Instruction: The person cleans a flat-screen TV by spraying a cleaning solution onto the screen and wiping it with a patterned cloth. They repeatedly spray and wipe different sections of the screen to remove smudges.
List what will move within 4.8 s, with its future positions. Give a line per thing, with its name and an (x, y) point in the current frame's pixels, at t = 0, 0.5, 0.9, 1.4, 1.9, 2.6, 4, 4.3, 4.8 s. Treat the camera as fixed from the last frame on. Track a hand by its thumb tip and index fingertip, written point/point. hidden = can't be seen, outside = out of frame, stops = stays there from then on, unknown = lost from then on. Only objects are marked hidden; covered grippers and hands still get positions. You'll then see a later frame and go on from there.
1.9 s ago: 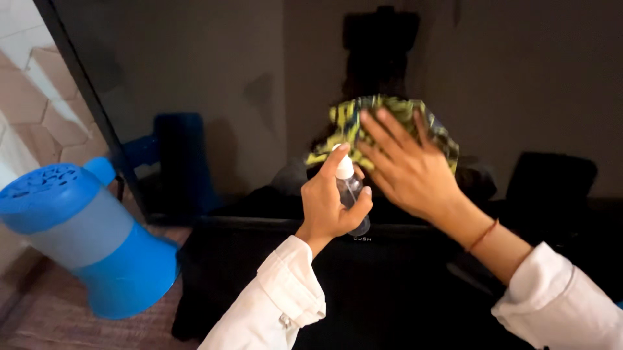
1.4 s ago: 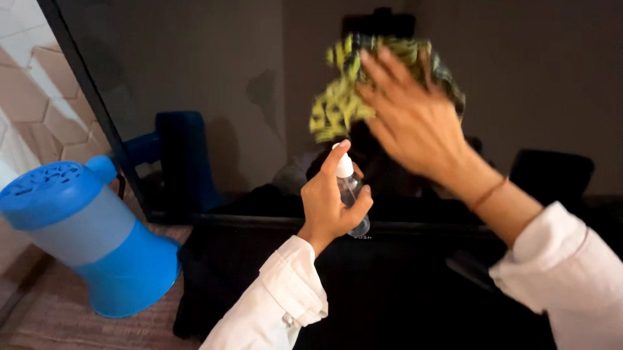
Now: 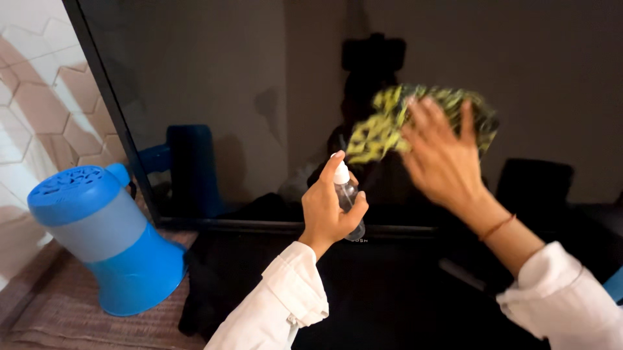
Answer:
small clear spray bottle with white nozzle: (348, 198) (346, 195) (346, 196) (291, 176) (289, 177) (287, 182) (325, 194) (334, 196) (340, 198)
yellow and black patterned cloth: (428, 122) (473, 10) (425, 132) (348, 126) (314, 50) (341, 201) (397, 180) (462, 71) (476, 80)
left hand: (361, 193)/(339, 152) (359, 190)/(338, 152) (359, 190)/(341, 149) (302, 166)/(277, 124) (302, 168)/(277, 126) (298, 171)/(268, 134) (339, 191)/(329, 149) (347, 195)/(342, 153) (354, 198)/(351, 156)
right hand: (403, 149)/(404, 123) (438, 31)/outside (400, 168)/(397, 139) (338, 160)/(323, 134) (286, 71)/(278, 40) (334, 228)/(315, 208) (381, 209)/(367, 184) (442, 104)/(444, 82) (451, 115)/(453, 85)

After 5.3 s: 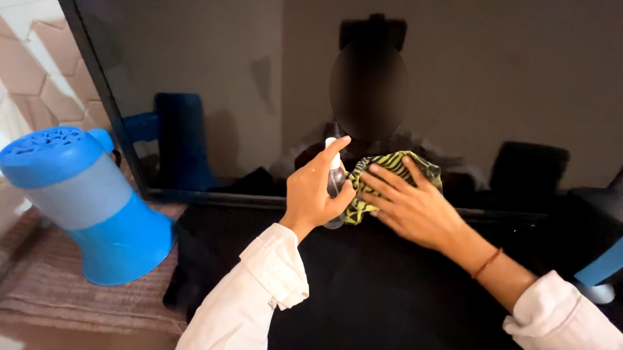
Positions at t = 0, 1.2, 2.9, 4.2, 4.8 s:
small clear spray bottle with white nozzle: (335, 183) (329, 181) (313, 165) (310, 169) (313, 176)
yellow and black patterned cloth: (391, 183) (415, 145) (345, 64) (286, 47) (333, 123)
left hand: (348, 181)/(346, 139) (342, 179)/(338, 136) (326, 160)/(308, 113) (327, 163)/(307, 119) (326, 169)/(311, 128)
right hand: (377, 212)/(363, 187) (407, 169)/(409, 142) (340, 102)/(326, 70) (285, 86)/(263, 54) (343, 154)/(330, 138)

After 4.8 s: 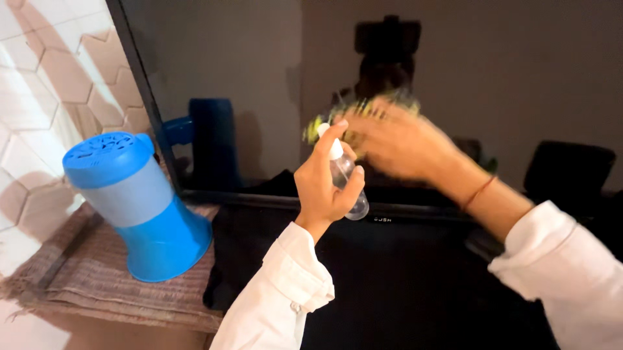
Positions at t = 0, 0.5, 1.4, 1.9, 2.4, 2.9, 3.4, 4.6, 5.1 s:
small clear spray bottle with white nozzle: (344, 172) (357, 181) (393, 128) (397, 137) (412, 161) (415, 163) (414, 163) (421, 160) (422, 163)
yellow and black patterned cloth: (362, 121) outside (495, 14) (492, 80) (489, 139) (524, 60) hidden (537, 120) outside
left hand: (357, 166)/(343, 124) (371, 179)/(370, 136) (408, 123)/(407, 70) (411, 136)/(420, 88) (429, 160)/(434, 118) (432, 158)/(434, 119) (430, 161)/(434, 123) (436, 159)/(441, 121) (437, 160)/(442, 123)
right hand: (372, 151)/(358, 135) (422, 9)/outside (475, 50)/(475, 14) outside (459, 170)/(467, 139) (490, 94)/(514, 50) unknown

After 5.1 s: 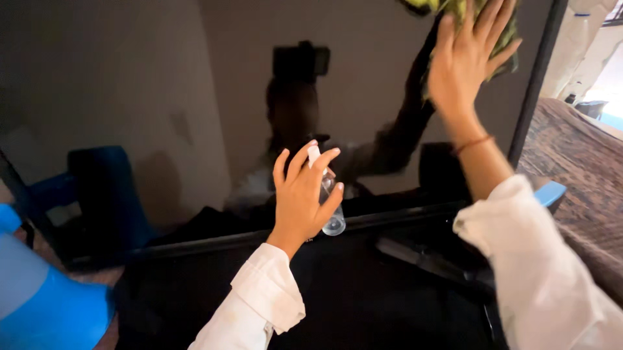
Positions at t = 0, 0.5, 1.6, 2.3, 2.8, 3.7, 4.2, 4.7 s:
yellow and black patterned cloth: (467, 29) (479, 34) (494, 131) (506, 33) (489, 51) (406, 139) (433, 28) (452, 20)
left hand: (340, 185)/(336, 152) (343, 185)/(342, 153) (344, 189)/(347, 160) (345, 190)/(348, 159) (350, 192)/(353, 161) (345, 196)/(348, 164) (343, 195)/(347, 165) (338, 194)/(342, 161)
right hand: (447, 23)/outside (476, 12)/outside (474, 141)/(511, 142) outside (466, 65)/(490, 47) (386, 158)/(390, 136) (415, 42)/(424, 8) (417, 20)/(414, 22)

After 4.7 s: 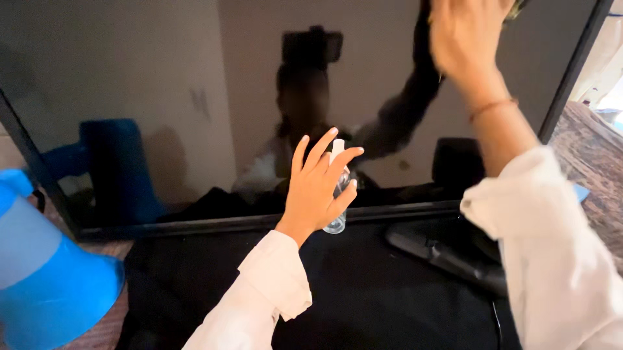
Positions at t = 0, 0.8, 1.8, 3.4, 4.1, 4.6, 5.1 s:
small clear spray bottle with white nozzle: (338, 186) (302, 193) (294, 201) (235, 201) (192, 224) (197, 232) (197, 240)
yellow and black patterned cloth: (482, 10) (379, 186) (336, 23) (276, 20) (292, 201) (243, 50) (243, 133)
left hand: (353, 183)/(359, 150) (317, 187)/(316, 152) (310, 191)/(312, 155) (249, 185)/(238, 150) (208, 207)/(199, 173) (215, 214)/(206, 179) (216, 226)/(207, 187)
right hand: (445, 8)/(442, 11) (373, 212)/(364, 193) (323, 51)/(317, 20) (271, 27)/(274, 21) (284, 232)/(265, 210) (238, 80)/(235, 55) unknown

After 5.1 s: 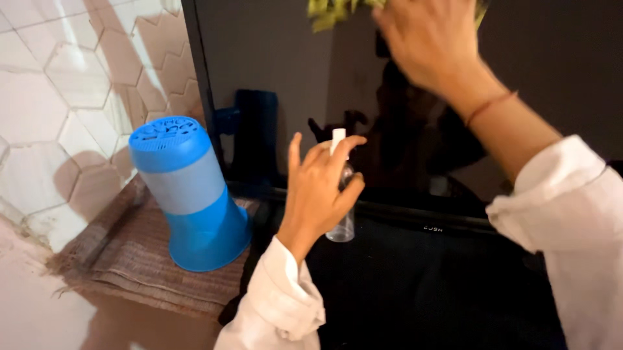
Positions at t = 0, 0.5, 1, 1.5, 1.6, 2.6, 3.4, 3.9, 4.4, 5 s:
small clear spray bottle with white nozzle: (342, 185) (318, 193) (324, 193) (315, 181) (310, 183) (306, 209) (291, 202) (288, 203) (288, 204) (283, 198)
yellow and black patterned cloth: (392, 99) (371, 158) (388, 31) outside outside outside (319, 173) (305, 88) outside (314, 185)
left hand: (359, 176)/(360, 140) (335, 184)/(333, 151) (338, 186)/(338, 153) (330, 195)/(333, 154) (327, 195)/(324, 151) (319, 207)/(303, 172) (303, 194)/(281, 165) (300, 197)/(278, 169) (299, 203)/(282, 172) (294, 195)/(272, 166)

